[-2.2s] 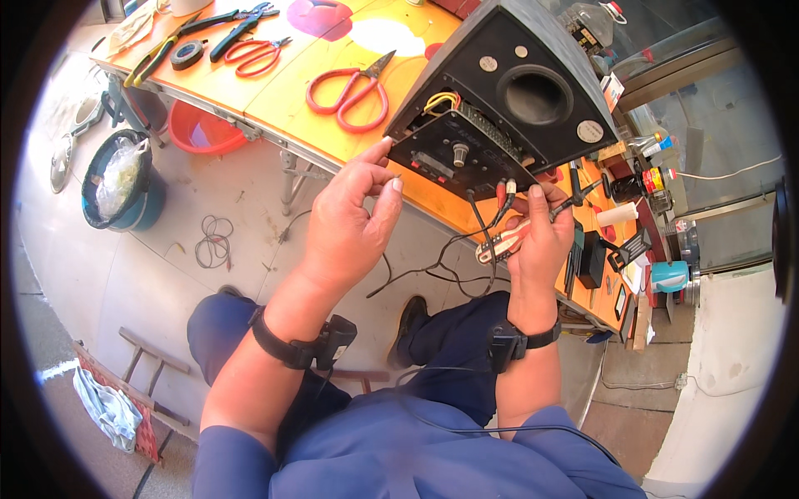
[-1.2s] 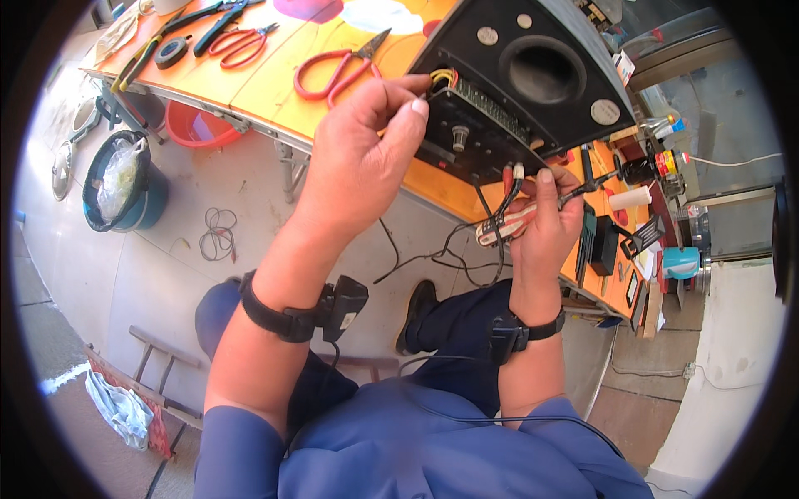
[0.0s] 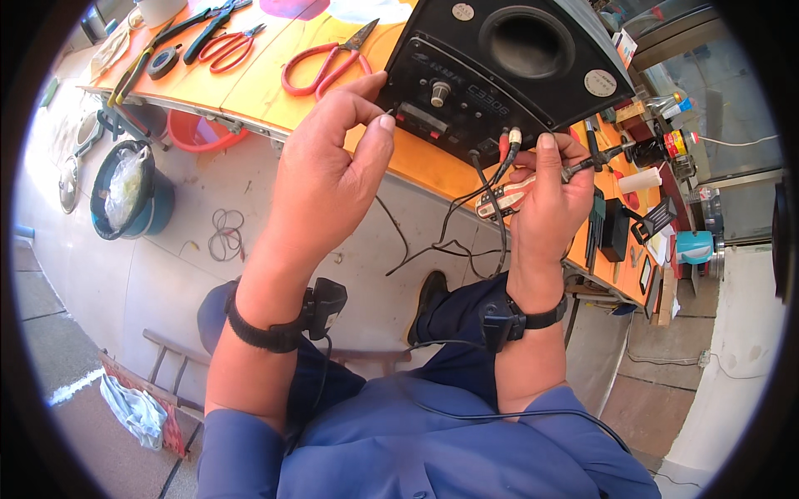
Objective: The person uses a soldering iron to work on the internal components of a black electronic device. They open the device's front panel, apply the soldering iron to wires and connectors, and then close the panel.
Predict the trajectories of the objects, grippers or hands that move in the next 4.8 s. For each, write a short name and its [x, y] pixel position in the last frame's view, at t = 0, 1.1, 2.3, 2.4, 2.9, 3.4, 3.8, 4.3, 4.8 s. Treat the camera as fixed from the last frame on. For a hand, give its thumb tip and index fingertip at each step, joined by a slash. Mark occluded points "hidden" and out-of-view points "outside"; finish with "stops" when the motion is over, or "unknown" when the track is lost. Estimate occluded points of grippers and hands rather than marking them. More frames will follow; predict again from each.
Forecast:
screwdriver with stars-and-stripes handle: [527, 190] [510, 192] [600, 216] [610, 209] [570, 179] [563, 187] [590, 255] [516, 372] [458, 351]
left hand: [389, 117]/[380, 118] [404, 130]/[396, 128] [382, 124]/[377, 124] [378, 124]/[374, 126] [363, 129]/[359, 130] [378, 163]/[377, 160] [458, 246]/[459, 250] [488, 331]/[488, 335] [461, 370]/[444, 334]
right hand: [545, 137]/[543, 138] [524, 133]/[536, 142] [633, 177]/[603, 163] [639, 166]/[613, 152] [576, 146]/[569, 148] [561, 150]/[571, 141] [600, 212]/[597, 191] [510, 344]/[504, 337] [495, 328]/[483, 317]

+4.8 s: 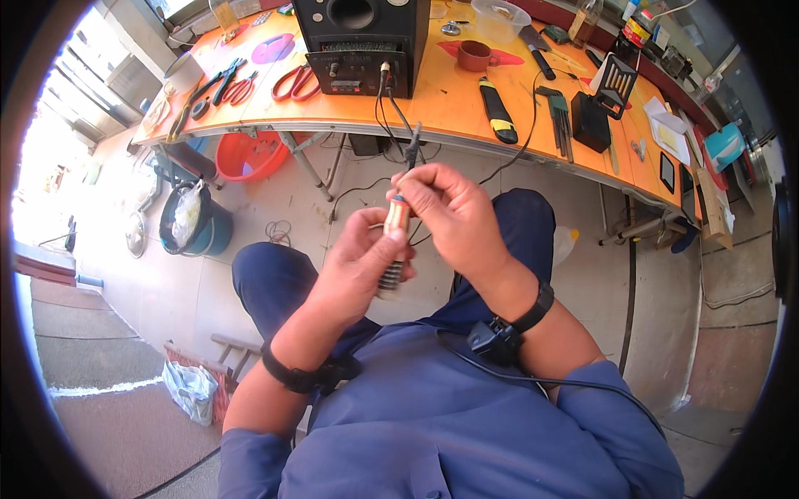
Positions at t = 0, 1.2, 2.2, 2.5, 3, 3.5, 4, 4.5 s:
screwdriver with stars-and-stripes handle: [397, 218] [373, 244] [373, 226] [372, 223] [376, 227] [386, 226] [393, 201] [318, 164]
left hand: [401, 233]/[398, 219] [360, 273]/[361, 248] [365, 256]/[366, 233] [366, 253]/[367, 230] [369, 255]/[373, 233] [385, 251]/[389, 234] [395, 226]/[397, 208] [320, 184]/[322, 171]
right hand: [414, 184]/[406, 182] [428, 166]/[417, 174] [416, 149]/[402, 152] [418, 145]/[402, 151] [414, 149]/[402, 157] [413, 151]/[401, 160] [414, 126]/[400, 135] [326, 93]/[320, 102]

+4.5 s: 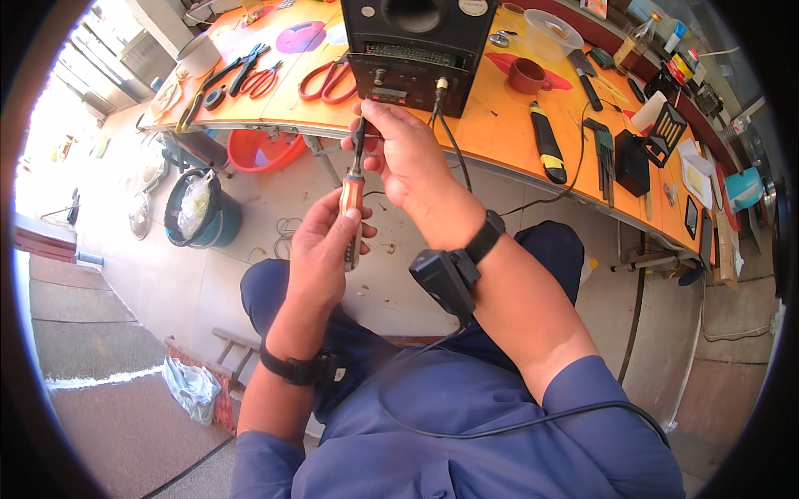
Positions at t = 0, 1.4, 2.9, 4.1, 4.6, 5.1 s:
screwdriver with stars-and-stripes handle: [353, 185] [324, 122] hidden [330, 108] [327, 119] [334, 116]
left hand: [354, 210]/[356, 190] [315, 139]/[323, 134] unknown
right hand: [369, 102]/[359, 112] [360, 59]/[347, 65] [470, 83]/[474, 78] [471, 74]/[481, 74] [327, 94]/[329, 111] [342, 89]/[327, 99]

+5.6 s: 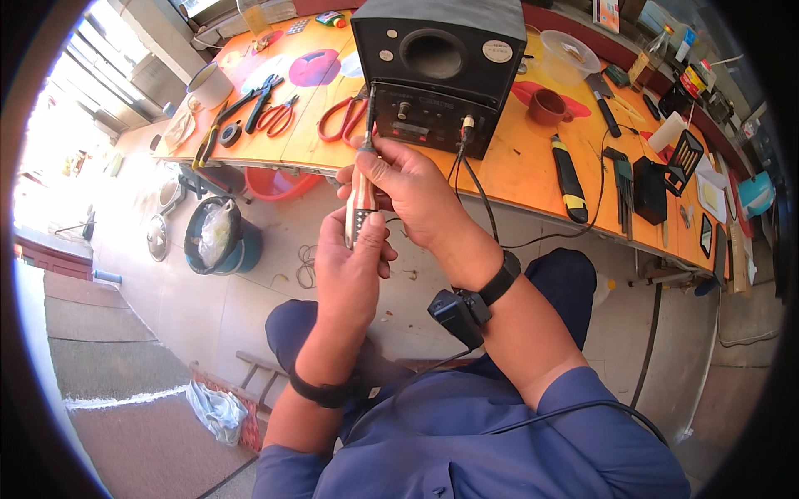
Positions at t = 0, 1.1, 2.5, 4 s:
left hand: [367, 211]/[373, 209] [363, 220]/[343, 206] [367, 219]/[346, 203] [346, 219]/[351, 204]

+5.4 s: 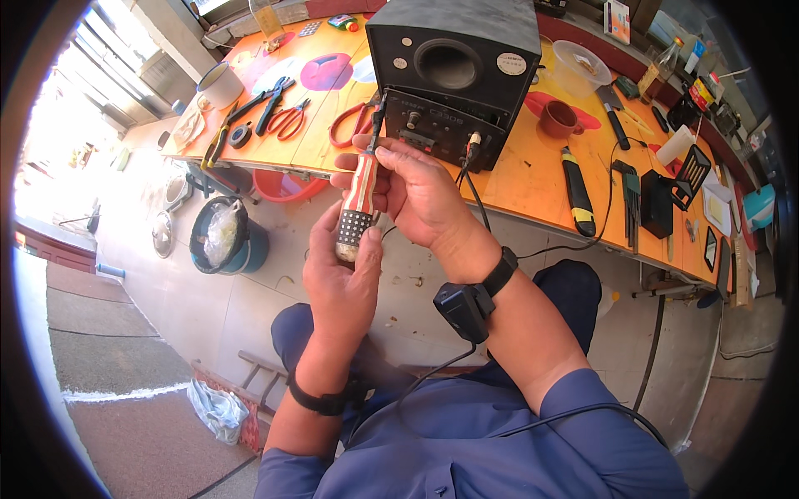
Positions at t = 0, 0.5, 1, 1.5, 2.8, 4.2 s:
screwdriver with stars-and-stripes handle: [366, 172] [356, 173] [354, 173] [358, 174] [356, 171] [317, 227]
left hand: [371, 231]/[341, 204] [366, 229]/[333, 193] [359, 233]/[331, 198] [364, 231]/[335, 194] [364, 230]/[329, 194] [299, 279]/[302, 256]
right hand: [384, 145]/[355, 140] [372, 150]/[352, 148] [370, 148]/[349, 146] [372, 148]/[353, 149] [372, 146]/[352, 147] [537, 168]/[538, 163]

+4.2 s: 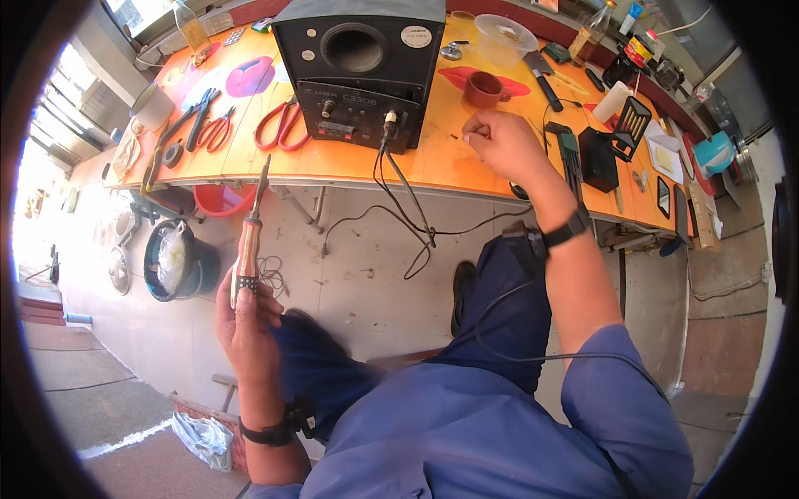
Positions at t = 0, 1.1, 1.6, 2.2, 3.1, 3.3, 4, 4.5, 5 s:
screwdriver with stars-and-stripes handle: [251, 232] [364, 266] [371, 271] [369, 273] [372, 262] [371, 252] [359, 236] [366, 223] [375, 196]
left hand: [242, 288]/[242, 264] [328, 330]/[338, 289] [336, 333]/[342, 292] [332, 333]/[343, 293] [346, 324]/[355, 288] [344, 316]/[357, 281] [333, 303]/[348, 268] [339, 289]/[353, 257] [352, 264]/[365, 236]
right hand: [465, 139]/[466, 135] [447, 182]/[436, 176] [446, 182]/[436, 182] [443, 182]/[431, 184] [426, 174]/[413, 175] [421, 169]/[407, 168] [411, 145]/[411, 140] [410, 135]/[413, 136] [412, 128]/[416, 130]

